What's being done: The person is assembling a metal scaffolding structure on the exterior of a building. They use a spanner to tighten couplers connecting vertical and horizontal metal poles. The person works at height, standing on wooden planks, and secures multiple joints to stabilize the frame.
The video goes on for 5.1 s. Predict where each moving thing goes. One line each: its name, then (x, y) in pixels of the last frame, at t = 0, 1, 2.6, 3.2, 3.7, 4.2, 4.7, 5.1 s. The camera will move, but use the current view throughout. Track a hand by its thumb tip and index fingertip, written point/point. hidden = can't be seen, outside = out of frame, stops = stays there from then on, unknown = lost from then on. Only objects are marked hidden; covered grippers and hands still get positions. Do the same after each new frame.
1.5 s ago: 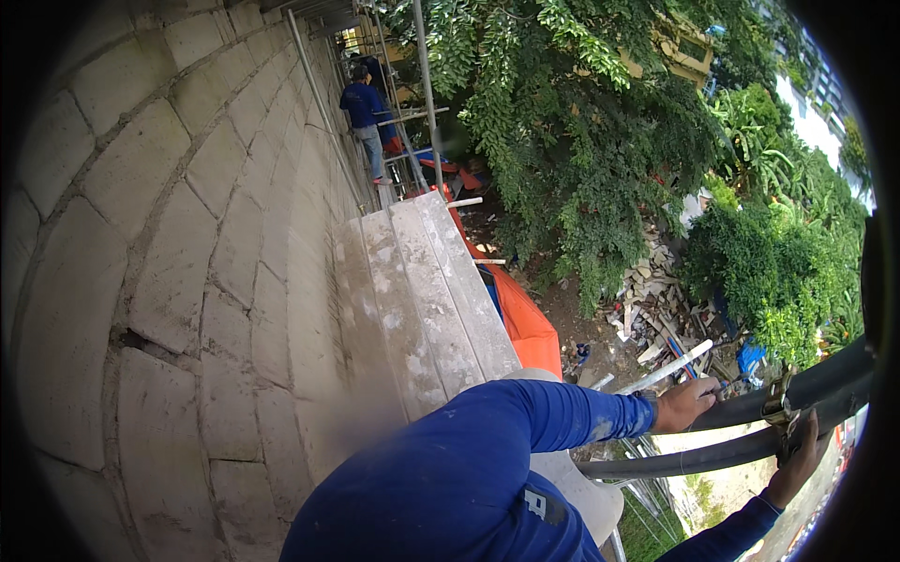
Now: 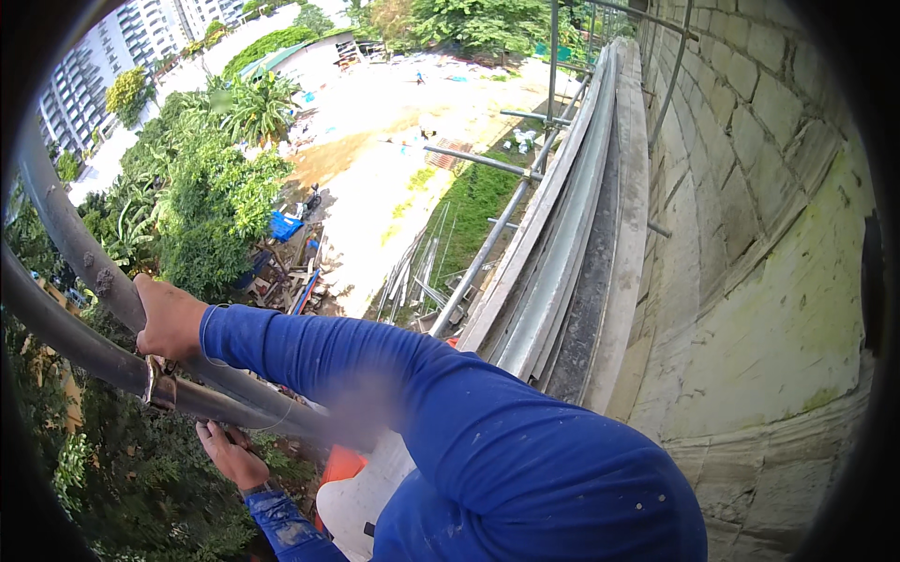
metal spanner: hidden (220, 391) (355, 464) stops
left hand: (208, 422)/(201, 413) (227, 397)/(224, 387) (363, 461)/(364, 457) stops
right hand: (144, 338)/(148, 298) (158, 296)/(156, 281) (215, 244)/(177, 250) (210, 250)/(181, 251) (190, 253)/(182, 243) (182, 265)/(175, 255) (175, 278)/(168, 260) (179, 270)/(170, 260)

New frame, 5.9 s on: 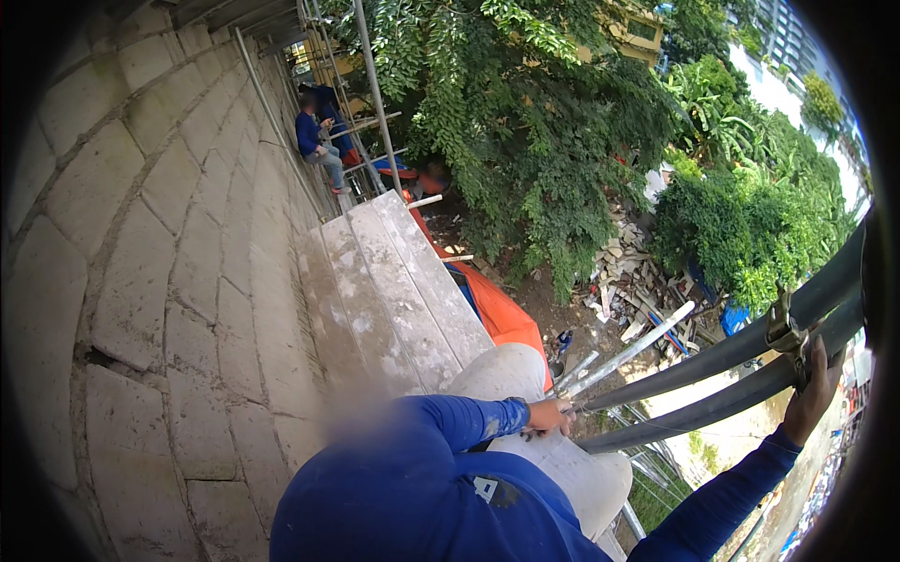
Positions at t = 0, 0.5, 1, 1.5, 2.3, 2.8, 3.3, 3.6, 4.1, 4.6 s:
metal spanner: (568, 410) (567, 411) (597, 367) (733, 300) (754, 294) (761, 301) (751, 308) (745, 316) (738, 321) (738, 299)
left hand: (569, 426)/(571, 421) (566, 429)/(572, 421) (598, 367)/(606, 370) (730, 308)/(738, 303) (749, 302)/(756, 285) (754, 305)/(764, 292) (740, 323)/(752, 300) (727, 334)/(739, 314) (723, 334)/(737, 321) (726, 307)/(732, 306)

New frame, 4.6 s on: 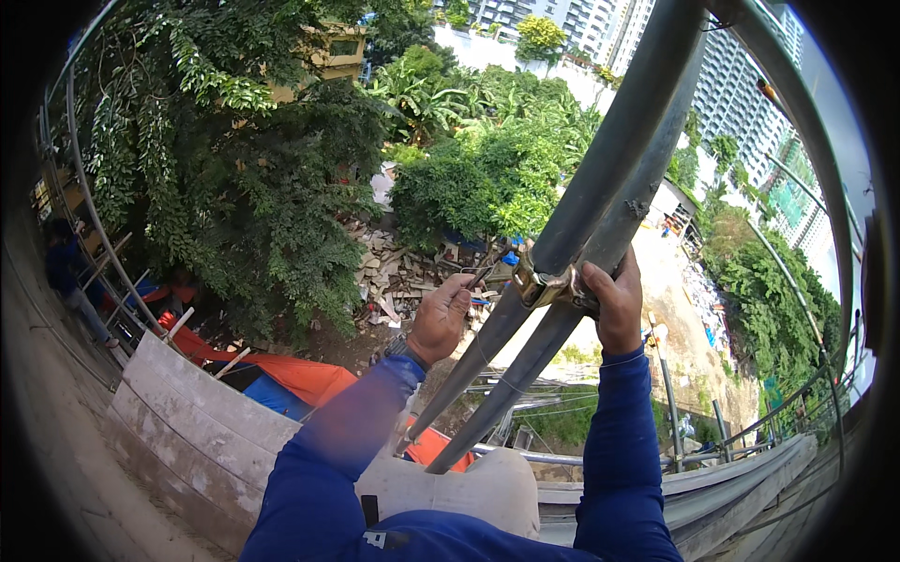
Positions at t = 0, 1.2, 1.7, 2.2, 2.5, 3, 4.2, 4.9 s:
metal spanner: (481, 274) (496, 305) (486, 271) (498, 266) (502, 295) (483, 268) (479, 261) (491, 265)
left hand: (471, 290)/(479, 282) (484, 314)/(491, 300) (474, 281)/(482, 275) (486, 280)/(494, 273) (489, 321)/(500, 314) (471, 282)/(478, 279) (469, 283)/(479, 283) (485, 276)/(491, 268)

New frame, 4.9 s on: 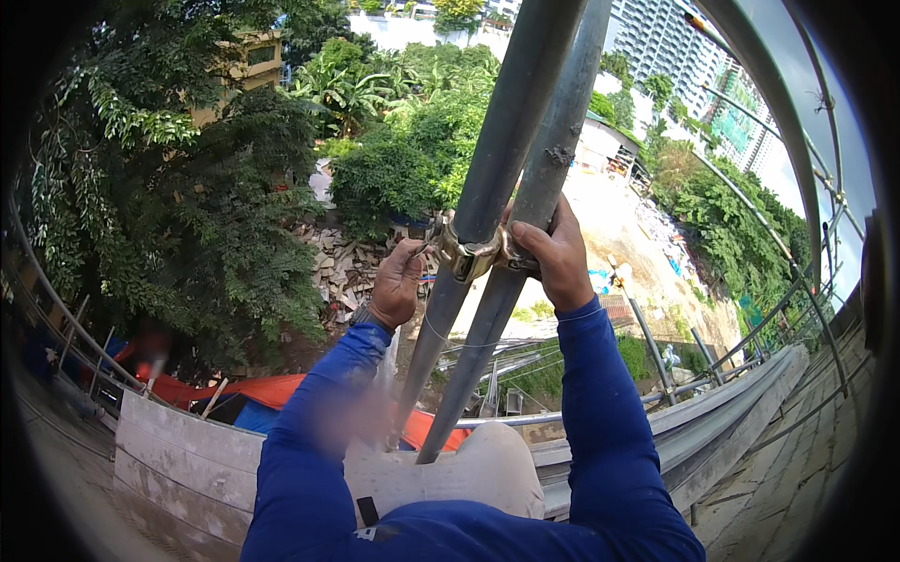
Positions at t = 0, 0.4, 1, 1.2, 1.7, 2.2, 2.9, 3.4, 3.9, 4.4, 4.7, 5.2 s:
metal spanner: (425, 244) (420, 240) (420, 248) (433, 273) (427, 254) (423, 273) (425, 240) (430, 237) (438, 275) (425, 242) (432, 235) (437, 270)
left hand: (421, 257)/(426, 247) (417, 255)/(424, 249) (414, 268)/(420, 263) (429, 295)/(442, 295) (415, 264)/(423, 264) (429, 295)/(435, 285) (416, 251)/(420, 242) (423, 251)/(428, 238) (432, 303)/(442, 296) (417, 251)/(422, 248) (422, 249)/(425, 238) (434, 295)/(441, 302)

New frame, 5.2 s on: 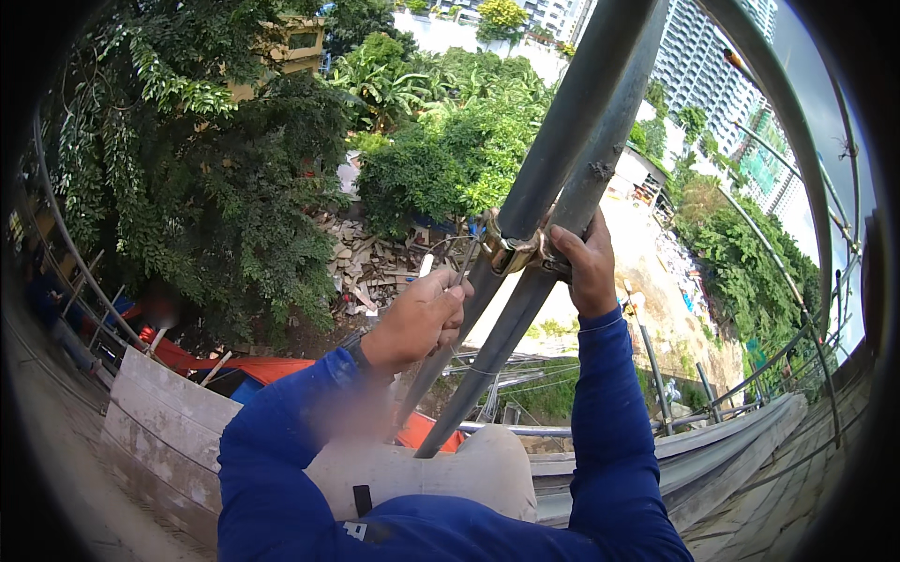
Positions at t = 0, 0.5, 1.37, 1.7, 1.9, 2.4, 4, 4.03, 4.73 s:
metal spanner: (465, 263) (452, 242) (456, 245) (439, 188) (472, 184) (439, 181) hidden hidden hidden
brass-coloured scaffold coupler: (519, 251) (519, 251) (519, 251) (519, 251) (526, 253) (499, 244) (517, 254) stops
left hand: (461, 286)/(465, 294) (442, 257)/(448, 256) (451, 283)/(467, 273) (463, 216)/(460, 221) (482, 209)/(473, 220) (446, 190)/(457, 210) (470, 203)/(475, 224) (471, 202)/(475, 223) (479, 199)/(484, 226)
right hand: (557, 227)/(563, 203) (553, 226)/(557, 201) (557, 228)/(562, 202) (550, 224)/(556, 196) (550, 226)/(558, 202) (522, 222)/(546, 187) (544, 225)/(552, 202) (544, 225)/(553, 201) (555, 224)/(560, 203)

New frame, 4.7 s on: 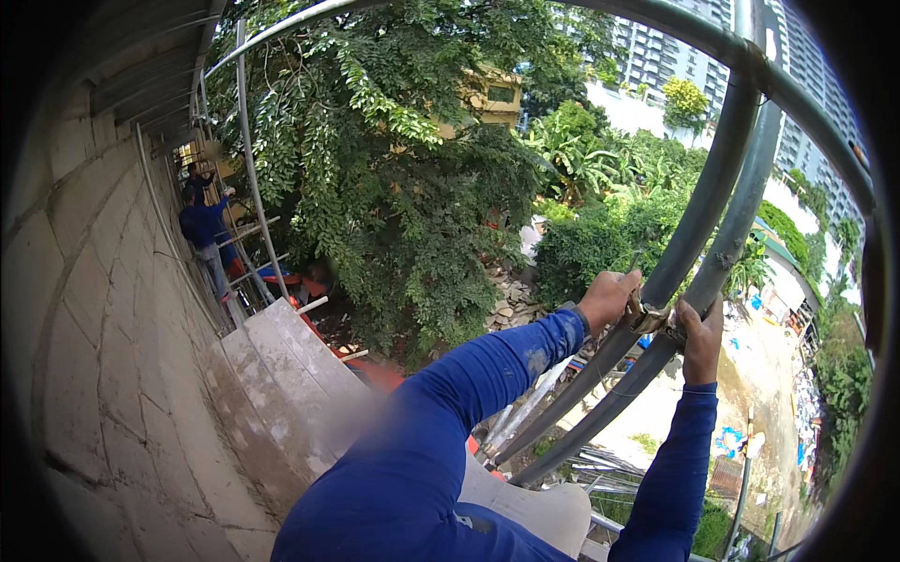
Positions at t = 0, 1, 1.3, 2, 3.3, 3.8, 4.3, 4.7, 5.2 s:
metal spanner: hidden (619, 267) (615, 265) (617, 268) (622, 270) (632, 272) (592, 276) (593, 293) (605, 320)
brass-coloured scaffold coupler: (652, 320) (636, 320) (633, 320) (637, 321) (639, 321) (643, 324) (655, 327) (673, 344) (684, 346)
short grey steel pole: (675, 333) (675, 333) (675, 333) (675, 333) (675, 333) (685, 327) (686, 344) (703, 367) (704, 379)
left hand: (638, 274)/(638, 298) (625, 280)/(635, 292) (619, 281)/(629, 291) (622, 280)/(626, 291) (625, 282)/(633, 292) (643, 288)/(650, 294) (601, 299)/(606, 303) (602, 310)/(608, 309) (625, 346)/(616, 324)
right hand: (688, 303)/(696, 288) (674, 306)/(691, 291) (673, 305)/(690, 292) (674, 305)/(691, 293) (677, 306)/(696, 292) (677, 309)/(697, 294) (692, 314)/(704, 301) (717, 331)/(723, 320) (734, 345)/(731, 337)

